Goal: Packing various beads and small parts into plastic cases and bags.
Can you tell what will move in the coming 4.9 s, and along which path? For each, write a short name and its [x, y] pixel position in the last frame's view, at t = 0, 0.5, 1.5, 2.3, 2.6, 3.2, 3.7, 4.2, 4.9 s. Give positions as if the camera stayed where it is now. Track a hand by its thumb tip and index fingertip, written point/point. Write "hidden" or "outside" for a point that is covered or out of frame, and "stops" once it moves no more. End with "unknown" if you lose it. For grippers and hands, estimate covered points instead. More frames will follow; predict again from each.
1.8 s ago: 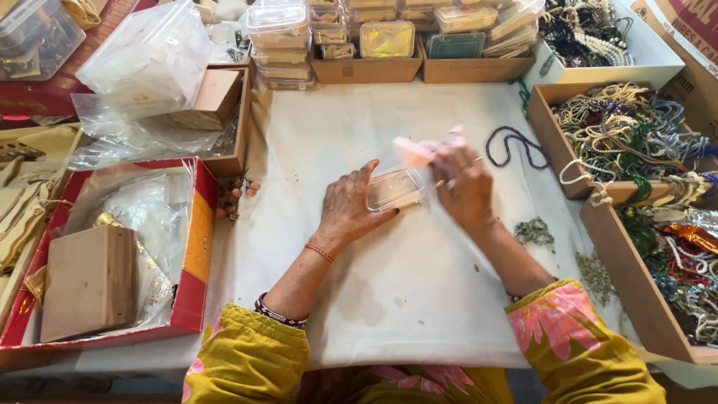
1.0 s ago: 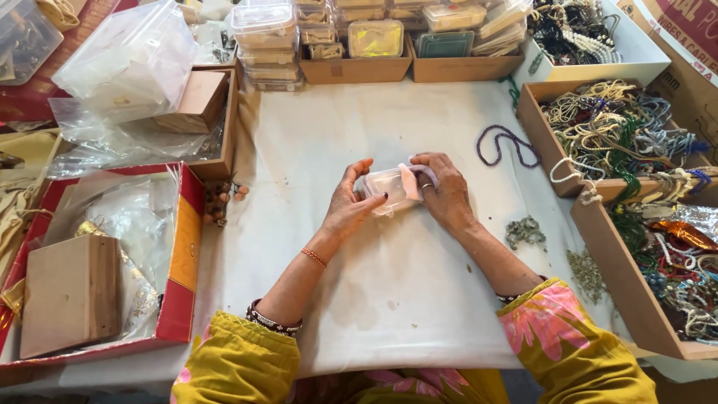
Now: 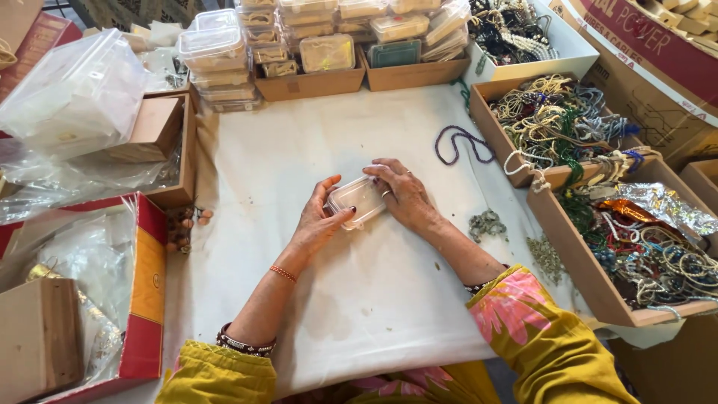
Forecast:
small clear plastic case: [359, 202] [342, 203] [352, 203] [360, 201] [362, 200] [364, 201] [361, 203] [344, 191] [345, 203]
pink wiping cloth: [379, 180] [349, 183] [365, 184] [365, 177] [379, 168] [397, 164] [376, 174] [381, 178] [373, 187]
left hand: [353, 210]/[338, 176] [353, 210]/[337, 177] [353, 212]/[335, 176] [362, 226]/[339, 165] [358, 214]/[338, 168] [355, 210]/[339, 173] [359, 218]/[339, 173] [337, 195]/[334, 174] [345, 203]/[331, 170]
right hand: [378, 187]/[364, 171] [348, 216]/[335, 196] [363, 196]/[353, 177] [365, 190]/[358, 175] [378, 176]/[378, 160] [393, 168]/[393, 157] [374, 187]/[368, 166] [379, 169]/[373, 163] [366, 178]/[358, 174]

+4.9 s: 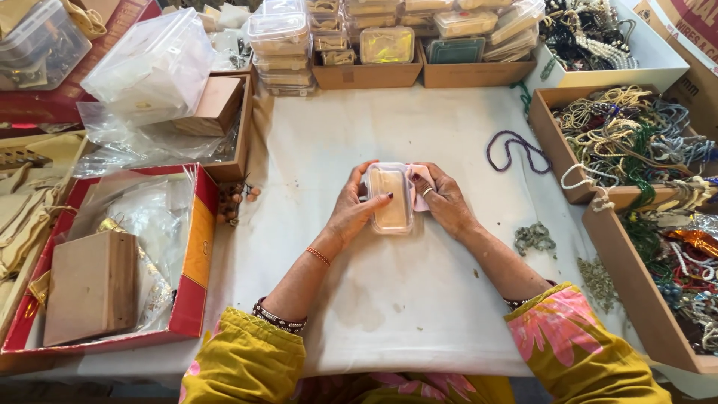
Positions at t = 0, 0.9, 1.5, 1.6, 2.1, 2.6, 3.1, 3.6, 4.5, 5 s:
small clear plastic case: [389, 198] [403, 189] [391, 201] [393, 199] [386, 207] [409, 201] [395, 208] [420, 198] [402, 190] [386, 178]
pink wiping cloth: [420, 185] [439, 159] [393, 195] [406, 190] [392, 183] [424, 166] [396, 190] [451, 168] [442, 177] [428, 177]
left hand: [389, 197]/[379, 163] [390, 204]/[378, 165] [399, 212]/[387, 178] [402, 207]/[392, 179] [396, 215]/[387, 196] [407, 218]/[401, 181] [404, 220]/[396, 190] [409, 218]/[406, 190] [401, 206]/[393, 181] [393, 194]/[372, 160]
right hand: [414, 175]/[406, 170] [426, 166]/[431, 148] [392, 204]/[385, 175] [407, 182]/[403, 163] [391, 204]/[386, 181] [426, 168]/[421, 159] [396, 197]/[395, 182] [465, 148]/[449, 157] [449, 154]/[434, 164] [404, 183]/[420, 160]

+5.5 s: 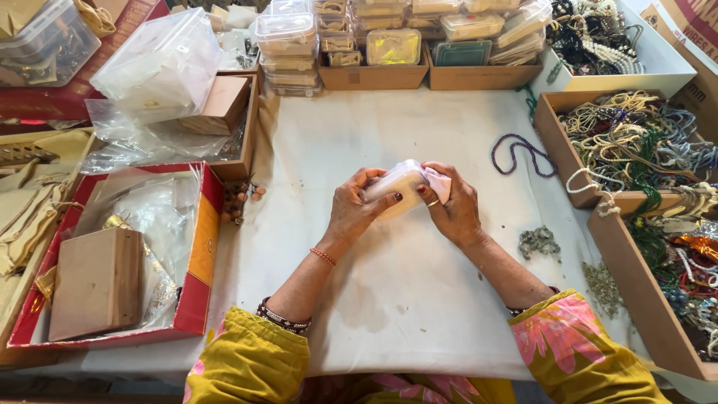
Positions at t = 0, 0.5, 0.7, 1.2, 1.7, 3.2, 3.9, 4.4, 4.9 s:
small clear plastic case: [397, 189] [402, 207] [409, 197] [409, 195] [391, 181] [397, 209] [403, 182] [401, 201] [386, 186]
pink wiping cloth: [439, 184] [408, 185] [429, 177] [443, 177] [429, 183] [405, 198] [444, 187] [433, 191] [420, 191]
left hand: [398, 195]/[389, 177] [407, 209]/[400, 183] [420, 211]/[406, 185] [406, 198]/[395, 178] [396, 195]/[385, 174] [415, 218]/[401, 198] [384, 180]/[386, 175] [407, 208]/[392, 175] [391, 187]/[382, 171]
right hand: [416, 185]/[427, 163] [403, 196]/[412, 173] [418, 184]/[421, 165] [440, 162]/[423, 174] [408, 191]/[411, 176] [403, 211]/[398, 185] [447, 164]/[429, 177] [429, 172]/[415, 181] [401, 201]/[406, 172]

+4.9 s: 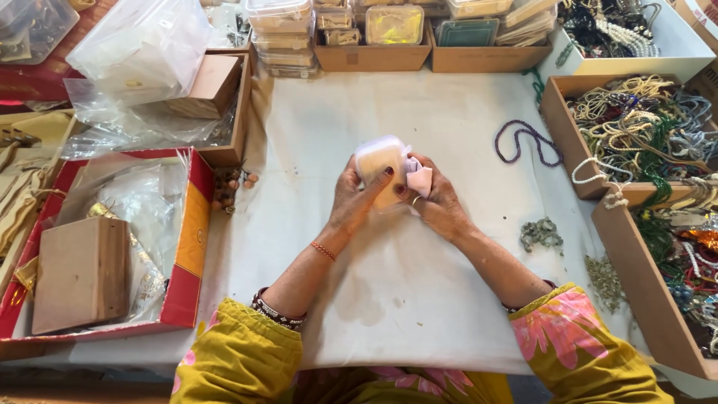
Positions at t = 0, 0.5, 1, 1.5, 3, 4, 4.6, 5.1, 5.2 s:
small clear plastic case: [383, 172] [398, 182] [399, 195] [427, 198] [414, 205] [426, 222] [400, 181] [410, 190] [413, 196]
pink wiping cloth: [418, 177] [424, 182] [410, 185] [455, 162] [430, 181] [444, 174] [443, 175] [451, 161] [450, 161]
left hand: [388, 173]/[379, 156] [407, 199]/[398, 170] [413, 205]/[405, 184] [421, 219]/[418, 188] [414, 199]/[409, 193] [416, 214]/[417, 210] [390, 173]/[389, 172] [406, 199]/[397, 168] [411, 208]/[402, 166]
right hand: [398, 188]/[403, 157] [431, 187]/[410, 163] [403, 183]/[404, 170] [462, 137]/[445, 157] [423, 166]/[421, 165] [454, 140]/[440, 161] [438, 150]/[417, 150] [440, 148]/[426, 153] [443, 148]/[429, 163]

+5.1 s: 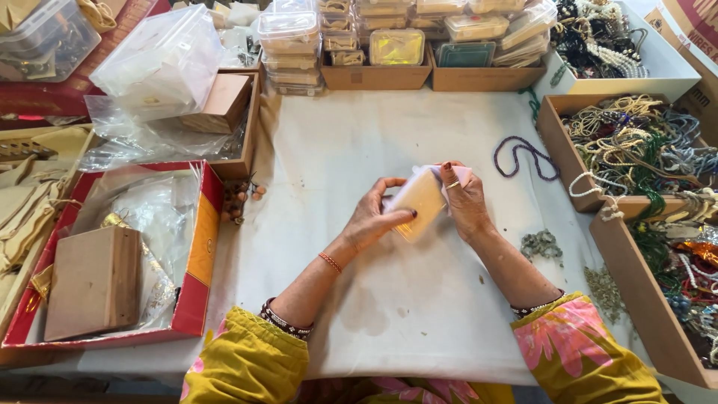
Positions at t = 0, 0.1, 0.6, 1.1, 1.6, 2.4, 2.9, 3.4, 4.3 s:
small clear plastic case: [416, 204] [419, 210] [423, 211] [389, 178] [415, 206] [424, 212] [403, 183] [420, 211] [419, 209]
pink wiping cloth: [457, 177] [455, 177] [458, 179] [432, 199] [450, 175] [444, 178] [439, 192] [435, 181] [436, 180]
left hand: [412, 213]/[404, 184] [417, 222]/[408, 182] [414, 208]/[413, 187] [391, 186]/[372, 155] [414, 212]/[407, 182] [416, 216]/[416, 193] [389, 185]/[387, 168] [404, 205]/[411, 190] [402, 201]/[409, 187]
right hand: [446, 164]/[432, 169] [449, 164]/[435, 179] [477, 155]/[446, 172] [415, 187]/[411, 179] [441, 168]/[442, 163] [449, 165]/[437, 177] [443, 164]/[426, 165] [451, 162]/[426, 166] [454, 160]/[427, 165]

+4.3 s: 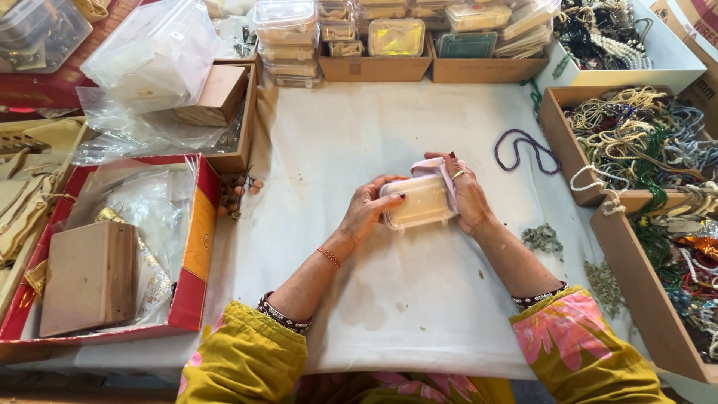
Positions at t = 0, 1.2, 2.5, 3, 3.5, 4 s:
small clear plastic case: [417, 202] [388, 189] [399, 212] [423, 204] [417, 195] [420, 196]
pink wiping cloth: [434, 173] [434, 181] [396, 202] [445, 169] [434, 178] [430, 179]
left hand: [400, 194]/[406, 180] [387, 179]/[370, 158] [417, 229]/[410, 199] [418, 226]/[412, 196] [412, 211]/[409, 185] [404, 193]/[410, 190]
right hand: [452, 152]/[425, 157] [451, 151]/[427, 170] [397, 205]/[397, 187] [452, 158]/[450, 158] [453, 161]/[430, 170] [444, 160]/[425, 174]

